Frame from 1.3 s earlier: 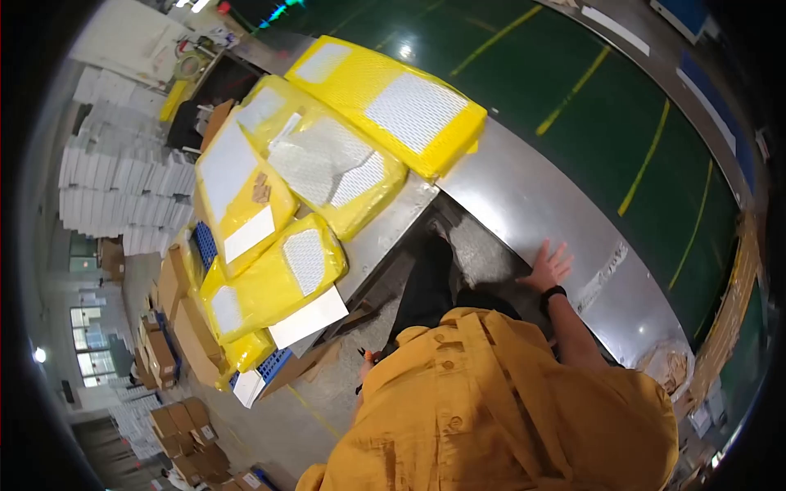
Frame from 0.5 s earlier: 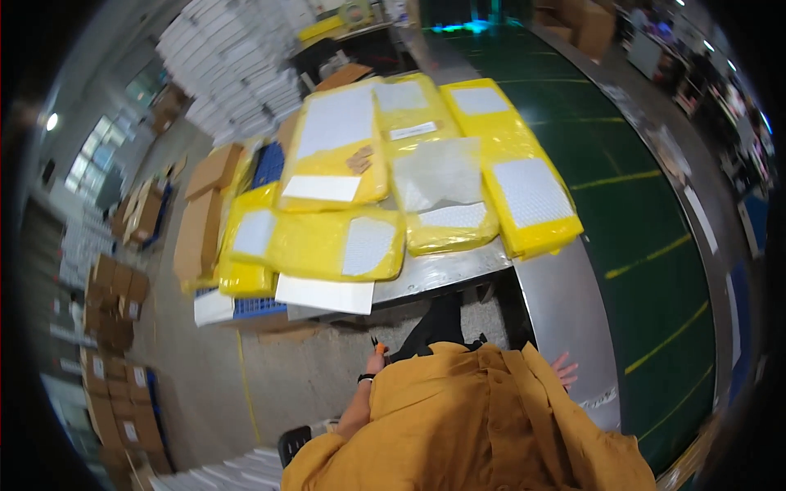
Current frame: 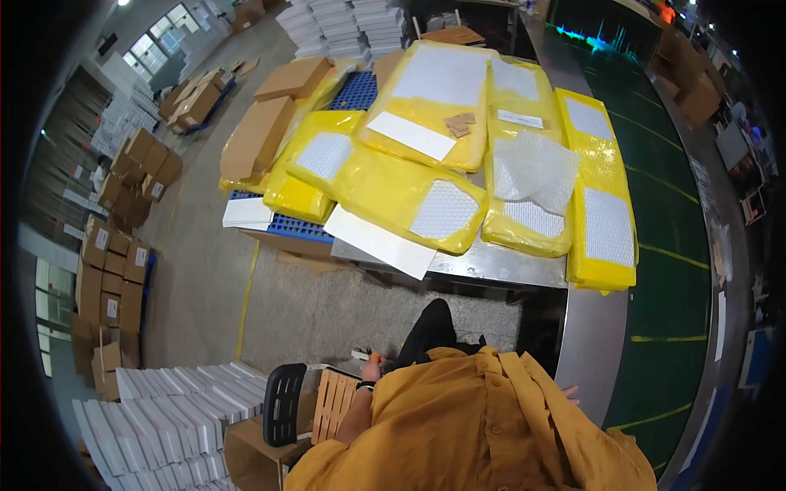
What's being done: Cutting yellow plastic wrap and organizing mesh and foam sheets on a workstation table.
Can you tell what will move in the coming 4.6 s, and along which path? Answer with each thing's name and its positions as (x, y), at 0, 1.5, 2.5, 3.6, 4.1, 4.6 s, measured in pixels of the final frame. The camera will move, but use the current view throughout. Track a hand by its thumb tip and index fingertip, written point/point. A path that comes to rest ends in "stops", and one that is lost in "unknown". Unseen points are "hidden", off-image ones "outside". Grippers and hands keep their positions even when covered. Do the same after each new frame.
small black thread snips: (361, 356) (270, 215) (277, 214) stops
left hand: (377, 351)/(383, 359) (269, 218)/(270, 213) stops
right hand: (548, 393)/(581, 388) (316, 223)/(306, 203) (320, 214)/(316, 188) (305, 207)/(300, 192) (299, 205)/(285, 199) (301, 213)/(288, 205)

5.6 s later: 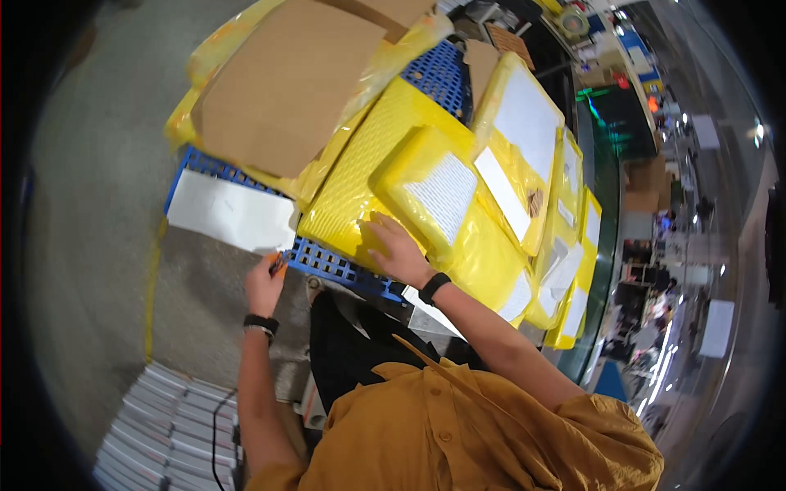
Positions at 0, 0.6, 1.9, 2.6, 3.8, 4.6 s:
small black thread snips: (278, 261) (353, 217) hidden (301, 215) (298, 244) (322, 246)
long yellow-wrapped pack of white mesh: (464, 236) (470, 241) (464, 250) (479, 225) (459, 217) (459, 217)
left hand: (284, 264)/(279, 254) (373, 215)/(369, 219) (403, 208)/(398, 223) (303, 216)/(301, 208) (304, 243)/(300, 241) (320, 252)/(316, 248)
right hand: (372, 258)/(368, 226) (503, 295)/(522, 297) (504, 310)/(504, 304) (408, 218)/(406, 201) (354, 208)/(350, 197) (346, 243)/(333, 241)

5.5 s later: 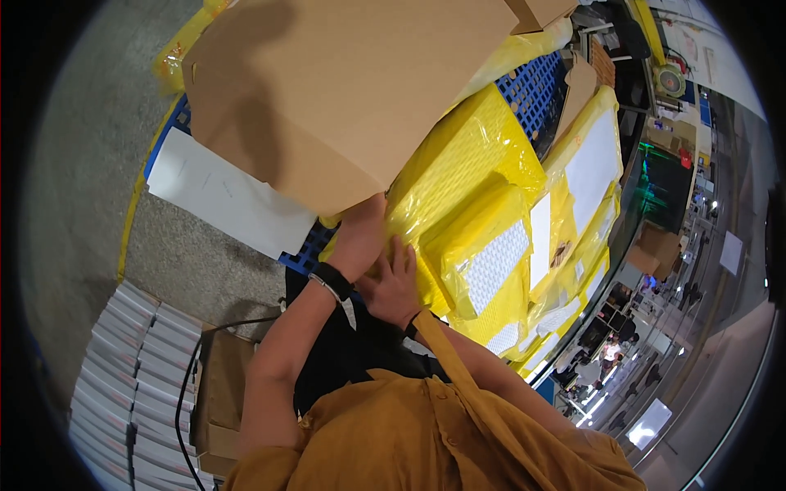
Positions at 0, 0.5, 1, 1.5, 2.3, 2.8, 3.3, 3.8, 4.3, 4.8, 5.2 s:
small black thread snips: hidden hidden hidden (402, 172) (346, 259) (323, 257) (324, 244) hidden hidden hidden (347, 233)
large plain yellow-wrapped pack: (448, 184) (456, 183) (454, 184) (457, 187) (430, 204) (425, 212) (426, 209) (422, 214) (421, 214) (427, 209) (425, 220)
left hand: (380, 207)/(382, 190) (397, 177)/(405, 157) (416, 152)/(422, 140) (386, 201)/(396, 180) (350, 271)/(350, 250) (337, 270)/(337, 250) (335, 255)/(339, 241) (293, 248)/(316, 232) (322, 247)/(340, 239) (284, 254)/(300, 241) (344, 248)/(346, 224)
right hand: (358, 285)/(353, 269) (356, 284)/(345, 267) (353, 284)/(341, 264) (364, 280)/(353, 260) (375, 238)/(374, 226) (377, 252)/(378, 239) (357, 267)/(361, 248) (354, 257)/(354, 253) (353, 257)/(352, 251) (352, 260)/(351, 252) (399, 195)/(406, 180)

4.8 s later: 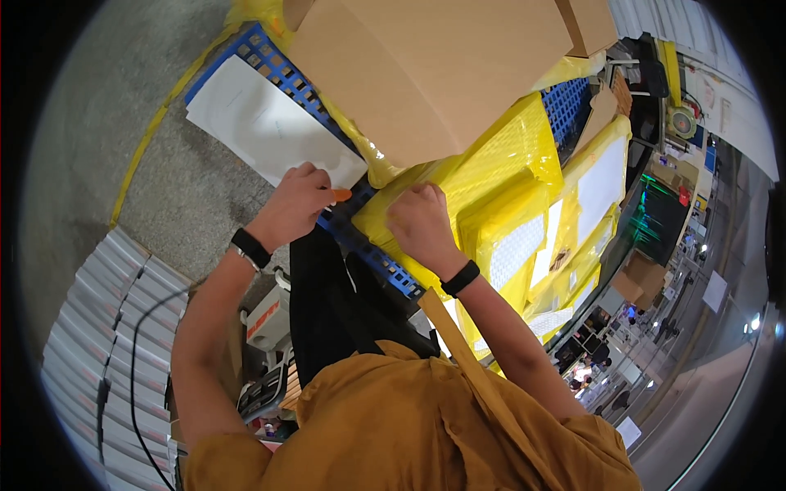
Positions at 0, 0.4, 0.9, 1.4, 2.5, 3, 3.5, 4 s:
small black thread snips: hidden (393, 196) (437, 158) (472, 129) (470, 226) (487, 352) (398, 397) (349, 408)
large plain yellow-wrapped pack: (473, 187) (468, 196) (475, 189) (486, 179) (484, 171) stops
left hand: (322, 207)/(342, 196) (387, 210)/(392, 188) (453, 157)/(454, 137) (463, 136)/(462, 127) (459, 242)/(472, 205) (457, 329)/(480, 310) (431, 297)/(453, 291) (442, 343)/(447, 340)
right hand: (391, 224)/(391, 216) (445, 171)/(452, 159) (469, 159)/(472, 150) (468, 172)/(470, 150) (473, 258)/(465, 233) (487, 351)/(485, 340) (399, 395)/(398, 391) (352, 404)/(351, 405)

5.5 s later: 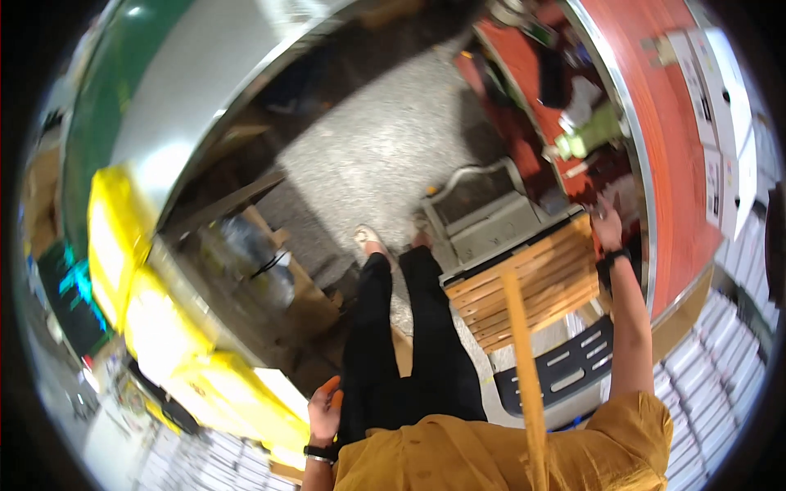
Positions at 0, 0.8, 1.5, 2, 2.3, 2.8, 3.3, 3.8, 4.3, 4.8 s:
left hand: (343, 390)/(340, 375) (408, 439)/(403, 432) (379, 467)/(378, 463) (352, 443)/(355, 440) (350, 456)/(349, 451) (358, 445)/(356, 438) (368, 454)/(367, 450) (374, 451)/(370, 449) (380, 456)/(372, 454) (382, 444)/(376, 446)
right hand: (601, 211)/(603, 198) (356, 337)/(339, 321) (326, 443)/(320, 435) (334, 450)/(327, 442) (340, 466)/(336, 458) (360, 467)/(358, 464) (345, 458)/(352, 456) (355, 458)/(359, 456) (355, 458)/(360, 456) (369, 450)/(371, 450)

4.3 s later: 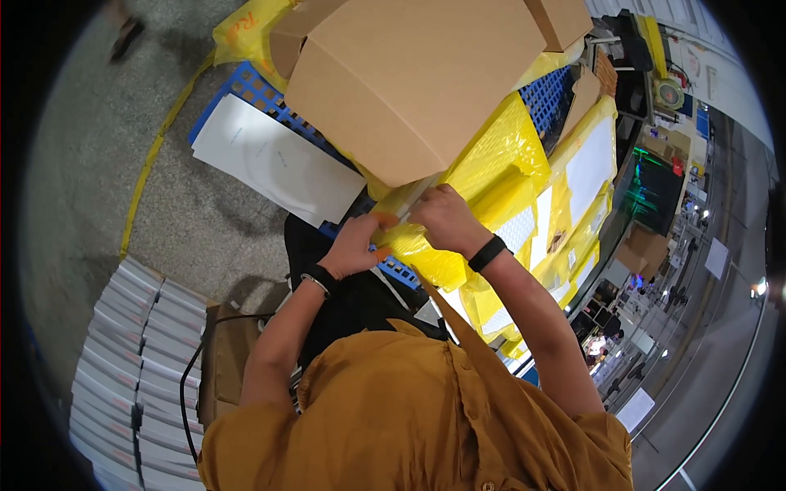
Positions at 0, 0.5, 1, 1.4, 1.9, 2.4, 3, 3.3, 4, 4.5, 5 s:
left hand: (383, 251)/(392, 225) (370, 230)/(379, 217) (385, 245)/(389, 234) (386, 245)/(390, 226) (388, 250)/(391, 240) (415, 201)/(412, 184) (454, 161)/(454, 145) (462, 165)/(454, 146) (465, 169)/(464, 150) (465, 162)/(460, 143) (476, 160)/(461, 147)
right hand: (428, 227)/(417, 224) (399, 246)/(390, 216) (406, 245)/(400, 231) (407, 238)/(398, 229) (421, 241)/(419, 243) (431, 225)/(423, 222) (474, 180)/(462, 174) (483, 193)/(473, 185) (484, 196)/(478, 191) (480, 196)/(474, 192) (475, 209)/(480, 181)

